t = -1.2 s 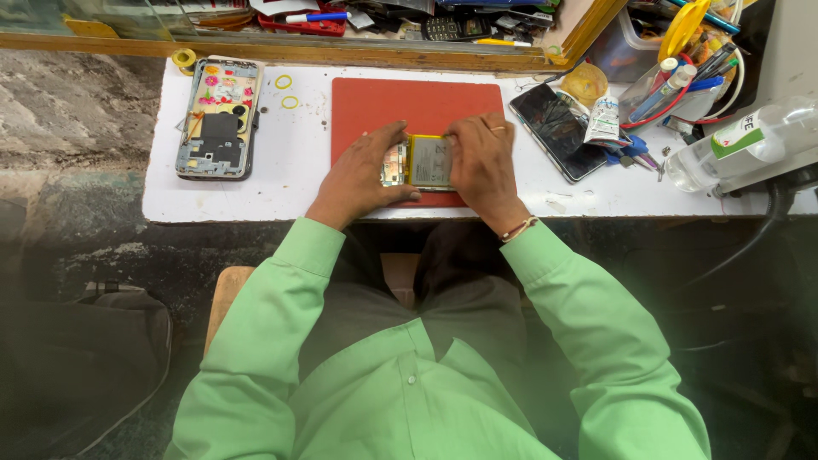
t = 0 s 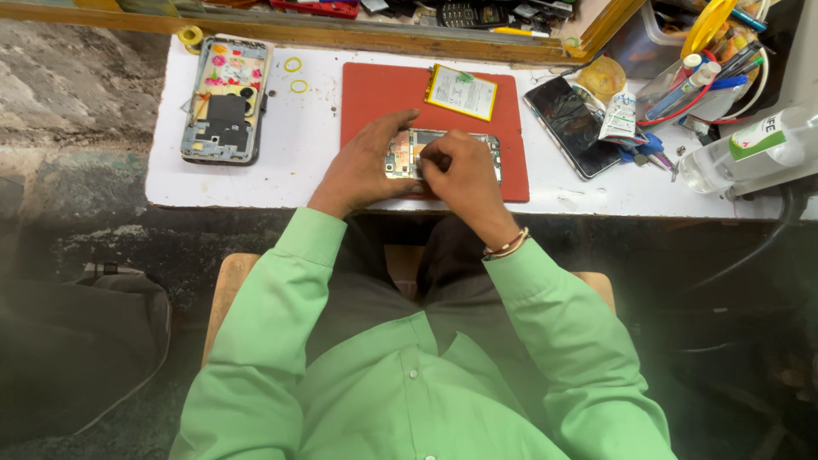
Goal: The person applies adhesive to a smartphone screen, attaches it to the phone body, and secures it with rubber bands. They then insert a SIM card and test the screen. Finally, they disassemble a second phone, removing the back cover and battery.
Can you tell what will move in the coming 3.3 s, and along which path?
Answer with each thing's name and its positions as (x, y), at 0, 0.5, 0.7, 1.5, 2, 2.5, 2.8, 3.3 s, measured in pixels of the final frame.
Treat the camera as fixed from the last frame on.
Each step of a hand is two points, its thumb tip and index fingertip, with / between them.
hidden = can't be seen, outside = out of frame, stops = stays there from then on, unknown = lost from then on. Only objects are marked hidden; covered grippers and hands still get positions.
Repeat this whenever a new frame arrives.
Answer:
opened phone frame with orange flex cable: (441, 156) (441, 156) (442, 155) (443, 156) (436, 146) (448, 138) (455, 140) (451, 125)
left hand: (418, 189)/(413, 112) (415, 183)/(410, 113) (414, 181)/(411, 112) (415, 187)/(409, 112) (413, 171)/(411, 85) (425, 166)/(460, 87) (433, 165)/(474, 83) (438, 147)/(465, 46)
right hand: (422, 161)/(426, 157) (414, 160)/(420, 157) (416, 161)/(422, 160) (514, 132)/(506, 137) (460, 183)/(469, 136) (452, 167)/(473, 119) (492, 163)/(483, 144) (469, 177)/(473, 147)

